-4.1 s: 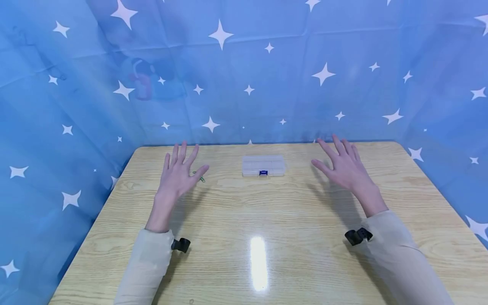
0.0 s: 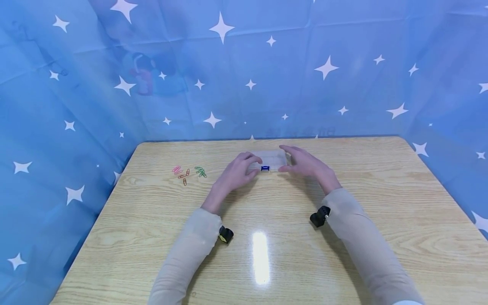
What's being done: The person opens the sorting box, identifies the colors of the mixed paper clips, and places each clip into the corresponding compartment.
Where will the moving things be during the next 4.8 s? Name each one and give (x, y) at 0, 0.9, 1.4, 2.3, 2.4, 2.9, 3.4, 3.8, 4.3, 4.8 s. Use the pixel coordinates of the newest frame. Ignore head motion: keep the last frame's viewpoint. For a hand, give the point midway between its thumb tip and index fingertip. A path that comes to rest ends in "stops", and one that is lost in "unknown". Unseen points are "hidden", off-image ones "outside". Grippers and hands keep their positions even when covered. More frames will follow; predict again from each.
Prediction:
left hand: (267, 167) (268, 167) (270, 167) (270, 170) (269, 169) (265, 163) (258, 159) (258, 158) stops

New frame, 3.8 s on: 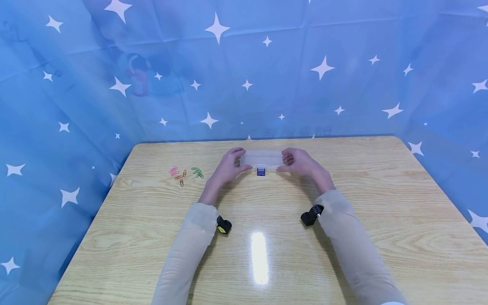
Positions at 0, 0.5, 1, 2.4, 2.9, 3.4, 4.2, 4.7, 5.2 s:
left hand: (255, 158) (254, 157) (254, 155) (248, 146) (247, 150) (246, 153) (245, 153) (244, 158) (240, 159)

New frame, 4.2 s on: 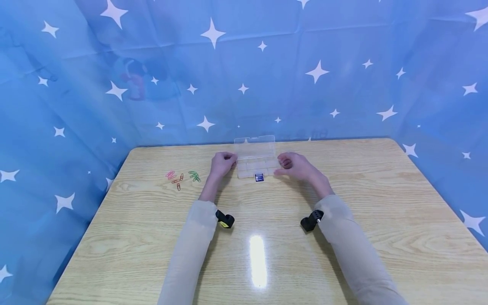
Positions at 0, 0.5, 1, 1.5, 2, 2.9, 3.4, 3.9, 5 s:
left hand: (242, 156) (241, 161) (237, 162) (229, 162) (219, 164) (204, 170) (202, 176) (202, 178) (206, 174)

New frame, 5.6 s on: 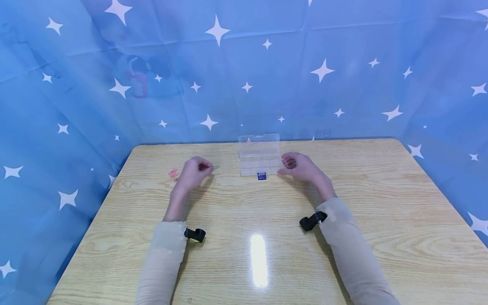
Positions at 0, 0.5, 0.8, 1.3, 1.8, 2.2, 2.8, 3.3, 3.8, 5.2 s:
green paper clip: (216, 168) (224, 165) (228, 164) (235, 163) (241, 164) (245, 166) (245, 172) stops
left hand: (217, 169) (226, 166) (230, 166) (237, 165) (243, 166) (248, 167) (248, 167) (243, 165) (234, 165) (206, 170)

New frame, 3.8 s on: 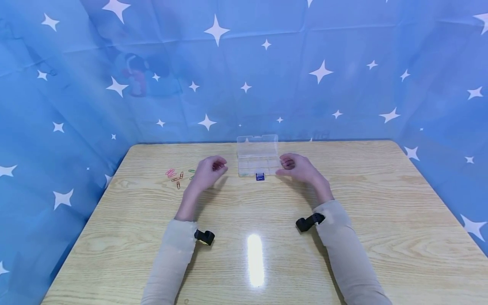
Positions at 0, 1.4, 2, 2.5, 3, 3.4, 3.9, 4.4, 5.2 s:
green paper clip: (196, 177) (196, 177) (196, 177) (196, 176) (197, 176) (197, 176) (198, 175) (203, 171) (216, 166)
left hand: (232, 166) (204, 170) (201, 175) (200, 178) (200, 178) (200, 179) (201, 176) (206, 173) (219, 168)

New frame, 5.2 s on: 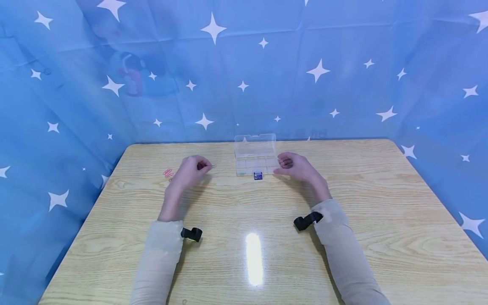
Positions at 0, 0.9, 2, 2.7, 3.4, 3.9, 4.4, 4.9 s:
green paper clip: (213, 166) (229, 162) (244, 165) (242, 170) stops
left hand: (217, 167) (233, 163) (247, 166) (248, 166) (240, 166) (230, 166) (219, 167) (209, 167)

